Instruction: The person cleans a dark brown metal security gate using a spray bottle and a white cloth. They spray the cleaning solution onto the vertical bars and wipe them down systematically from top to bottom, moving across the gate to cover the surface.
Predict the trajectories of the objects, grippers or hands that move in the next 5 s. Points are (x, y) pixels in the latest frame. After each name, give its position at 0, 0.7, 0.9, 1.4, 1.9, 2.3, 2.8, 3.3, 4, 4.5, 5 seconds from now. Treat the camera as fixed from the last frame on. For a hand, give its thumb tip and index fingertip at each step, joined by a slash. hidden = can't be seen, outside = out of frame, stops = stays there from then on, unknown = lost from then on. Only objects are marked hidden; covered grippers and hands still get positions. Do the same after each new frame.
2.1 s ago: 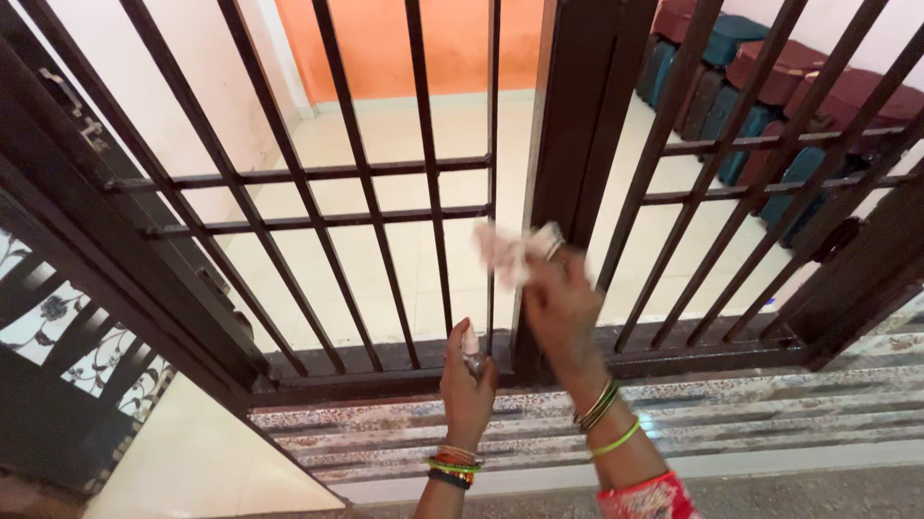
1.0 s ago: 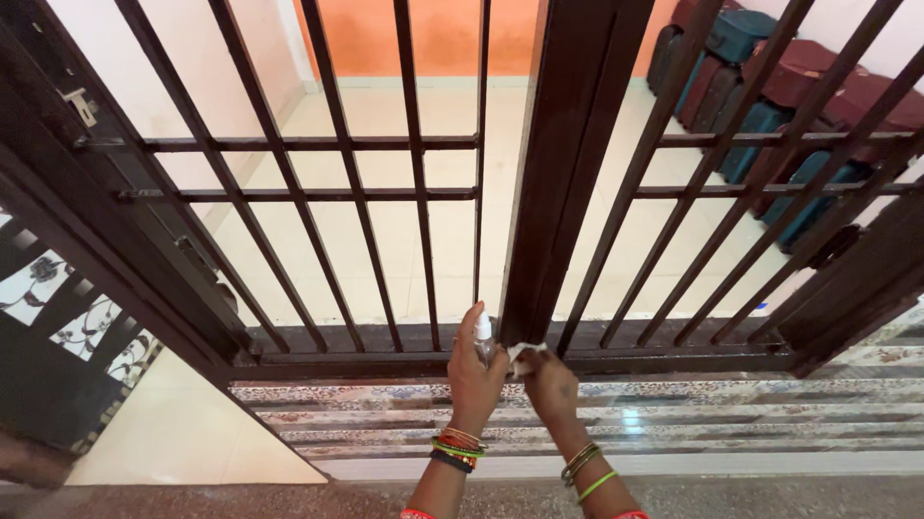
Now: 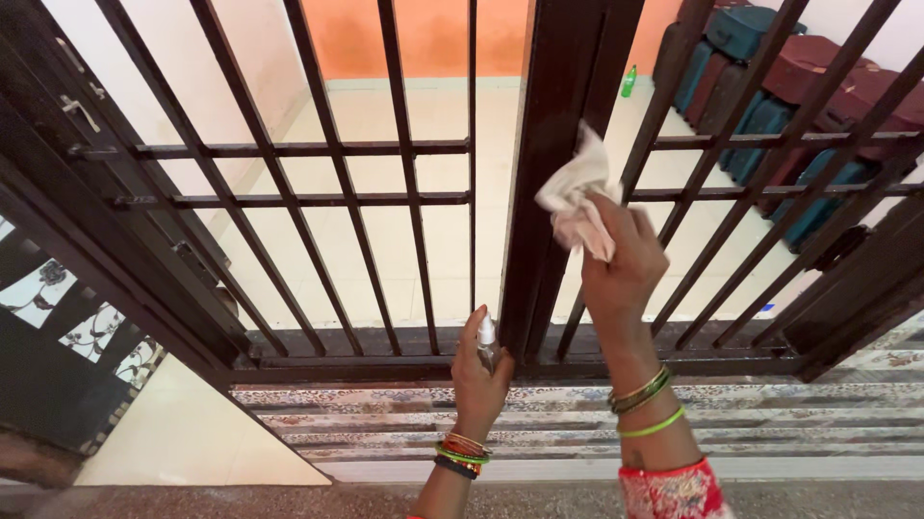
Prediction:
small clear spray bottle: (487, 342) (487, 343) (490, 342) (495, 341) (487, 343) (494, 343) (492, 346) (491, 348) (492, 353) (506, 350) (523, 334)
white cloth: (580, 199) (557, 225) (524, 284) (537, 226) (525, 324) (511, 290) (552, 190) (563, 262) (547, 253) (531, 340) (536, 324)
left hand: (504, 352)/(481, 306) (504, 351)/(479, 308) (507, 349)/(483, 308) (516, 347)/(488, 307) (507, 352)/(478, 311) (512, 350)/(485, 311) (513, 347)/(480, 317) (515, 351)/(480, 315) (514, 357)/(481, 324) (524, 356)/(498, 318) (540, 340)/(518, 301)
right hand: (581, 225)/(583, 199) (551, 279)/(560, 249) (540, 311)/(528, 292) (565, 268)/(558, 237) (541, 332)/(538, 327) (531, 311)/(511, 306) (570, 236)/(564, 206) (580, 287)/(569, 262) (562, 274)/(562, 256) (548, 350)/(536, 322) (546, 350)/(531, 325)

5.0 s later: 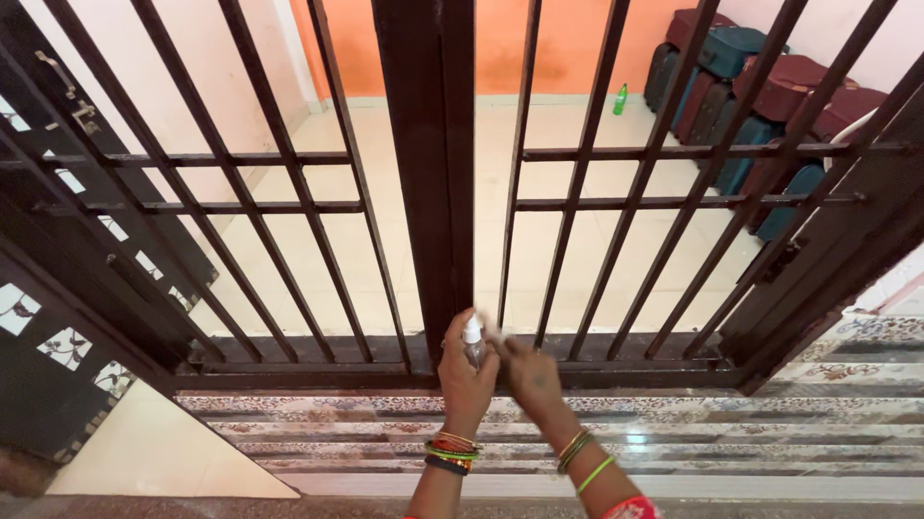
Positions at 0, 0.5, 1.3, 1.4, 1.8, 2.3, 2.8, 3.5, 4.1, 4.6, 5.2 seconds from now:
small clear spray bottle: (474, 342) (477, 330) (479, 331) (479, 334) (491, 324) (493, 325) (501, 334) (515, 331) (515, 332) stops
white cloth: (492, 332) (500, 254) (515, 347) (511, 332) (515, 313) (518, 248) (551, 237) (562, 230) (558, 268) (550, 312) (542, 343)
left hand: (491, 348)/(468, 309) (491, 334)/(470, 295) (492, 341)/(476, 297) (496, 338)/(476, 299) (505, 334)/(491, 289) (507, 335)/(486, 288) (517, 339)/(496, 300) (528, 340)/(508, 296) (530, 339)/(509, 296) (530, 350)/(512, 301) (530, 348)/(510, 301)
right hand: (502, 358)/(488, 333) (515, 290)/(498, 261) (509, 351)/(511, 339) (518, 336)/(516, 317) (511, 322)/(516, 317) (523, 292)/(520, 259) (566, 271)/(562, 245) (591, 250)/(583, 225) (580, 284)/(585, 242) (559, 310)/(552, 292) (558, 339)/(551, 320)

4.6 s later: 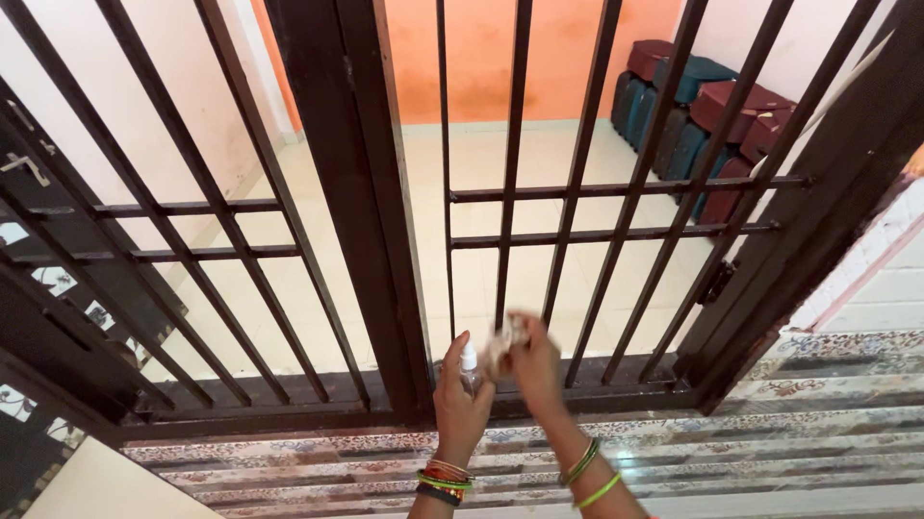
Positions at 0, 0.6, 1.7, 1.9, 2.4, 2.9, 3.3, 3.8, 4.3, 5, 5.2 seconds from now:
small clear spray bottle: (469, 369) (467, 372) (489, 373) (490, 374) (503, 373) (504, 374) (513, 378) (532, 376) (545, 370) (532, 370) (536, 371)
white cloth: (504, 343) (498, 374) (520, 370) (521, 360) (534, 378) (540, 307) (555, 306) (554, 369) (570, 368) (561, 387) (571, 333)
left hand: (484, 382)/(464, 333) (483, 380)/(460, 335) (505, 378)/(482, 335) (506, 383)/(484, 336) (517, 384)/(499, 339) (522, 383)/(499, 341) (528, 385)/(507, 341) (545, 383)/(524, 338) (565, 379)/(541, 334) (548, 379)/(527, 336) (551, 380)/(530, 334)
right hand: (512, 341)/(506, 323) (512, 369)/(505, 350) (527, 385)/(512, 375) (540, 385)/(524, 364) (543, 393)/(536, 377) (548, 331)/(548, 318) (568, 314)/(557, 293) (568, 381)/(553, 370) (576, 379)/(566, 367) (563, 395)/(555, 384) (589, 343)/(572, 326)

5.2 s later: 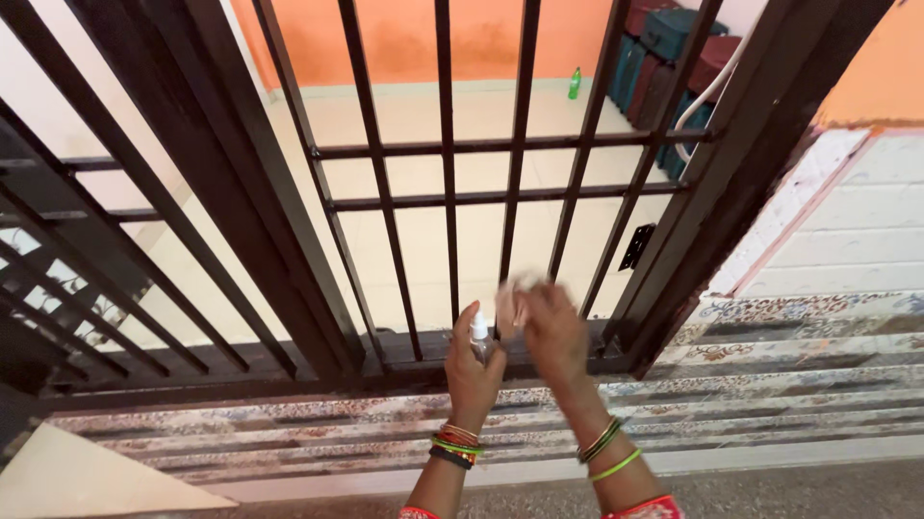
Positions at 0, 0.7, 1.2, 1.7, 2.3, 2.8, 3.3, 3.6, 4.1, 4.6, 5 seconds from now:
small clear spray bottle: (481, 339) (495, 342) (506, 348) (515, 345) (544, 337) (546, 347) (565, 342) (561, 347) (564, 348) (559, 348) (541, 361)
white cloth: (515, 300) (553, 240) (533, 326) (553, 338) (563, 330) (608, 234) (622, 228) (591, 346) (618, 288) (625, 229) (595, 301)
left hand: (497, 348)/(475, 302) (510, 352)/(493, 308) (519, 356)/(502, 312) (531, 356)/(510, 310) (558, 343)/(538, 299) (560, 352)/(542, 308) (578, 349)/(562, 306) (578, 354)/(558, 309) (580, 355)/(560, 309) (575, 353)/(551, 310) (559, 367)/(529, 324)
right hand: (534, 310)/(517, 293) (565, 276)/(557, 250) (553, 330)/(546, 320) (558, 348)/(550, 336) (570, 348)/(566, 337) (603, 273)/(617, 244) (626, 259)/(643, 232) (607, 363)/(596, 342) (622, 315)/(621, 283) (622, 259)/(628, 234) (589, 311)/(591, 297)

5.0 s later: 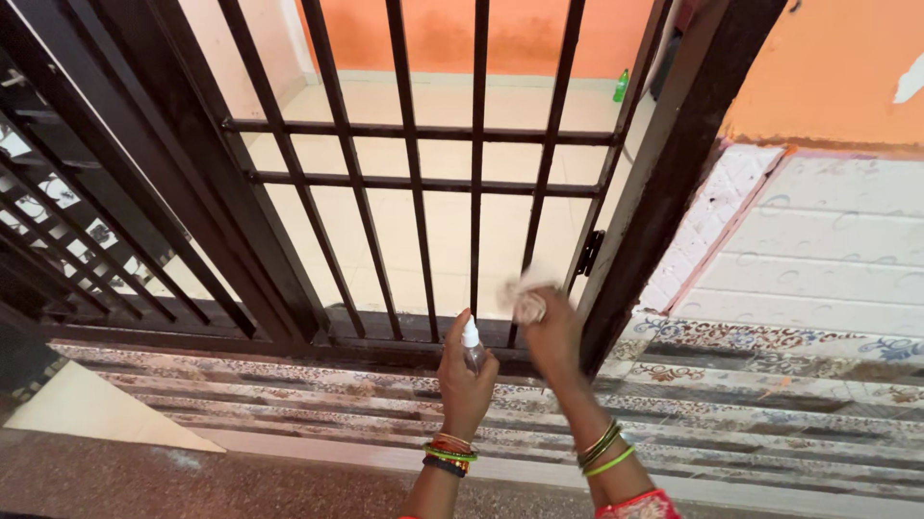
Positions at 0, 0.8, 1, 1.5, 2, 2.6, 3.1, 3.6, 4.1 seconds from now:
small clear spray bottle: (472, 346) (440, 320) (429, 317) (433, 315) (419, 324) (449, 326) (443, 354) (432, 367) (461, 397)
white cloth: (528, 296) (502, 234) (484, 318) (515, 266) (511, 216) (576, 318) (539, 357) (468, 359) (492, 370)
left hand: (489, 354)/(466, 310) (453, 329)/(440, 287) (443, 327)/(429, 284) (447, 325)/(431, 279) (433, 336)/(417, 291) (465, 334)/(449, 293) (467, 354)/(432, 324) (452, 370)/(421, 335) (478, 398)/(461, 368)
right hand: (521, 305)/(525, 292) (501, 269)/(502, 241) (494, 348)/(488, 317) (516, 301)/(518, 273) (496, 239)/(504, 223) (573, 341)/(583, 329) (534, 364)/(545, 358) (484, 378)/(476, 360) (491, 373)/(490, 366)

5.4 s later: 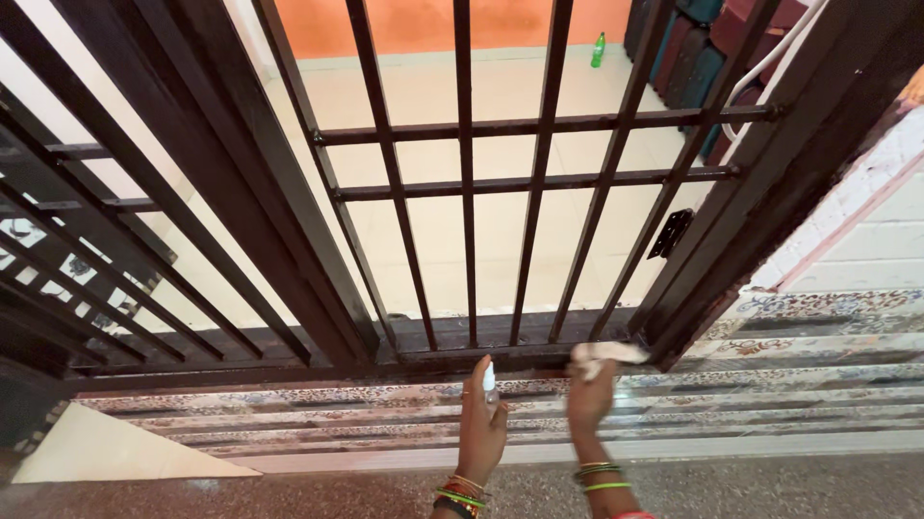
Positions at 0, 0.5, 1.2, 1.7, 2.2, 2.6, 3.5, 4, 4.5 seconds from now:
small clear spray bottle: (491, 388) (516, 382) (499, 370) (456, 367) (431, 372) (394, 375) (412, 377) (446, 373) (477, 370)
white cloth: (603, 356) (626, 350) (613, 354) (482, 367) (498, 356) (545, 358) (550, 344) (557, 350) (568, 350)
left hand: (501, 402)/(487, 357) (521, 402)/(518, 352) (510, 389)/(500, 340) (462, 389)/(455, 339) (440, 396)/(435, 347) (407, 394)/(397, 347) (426, 389)/(409, 345) (459, 386)/(444, 345) (489, 391)/(478, 342)
right hand: (574, 360)/(594, 355) (616, 354)/(623, 351) (605, 357)/(617, 347) (486, 377)/(495, 359) (490, 373)/(495, 350) (530, 365)/(541, 354) (539, 354)/(554, 348) (547, 359)/(552, 344) (562, 364)/(568, 343)

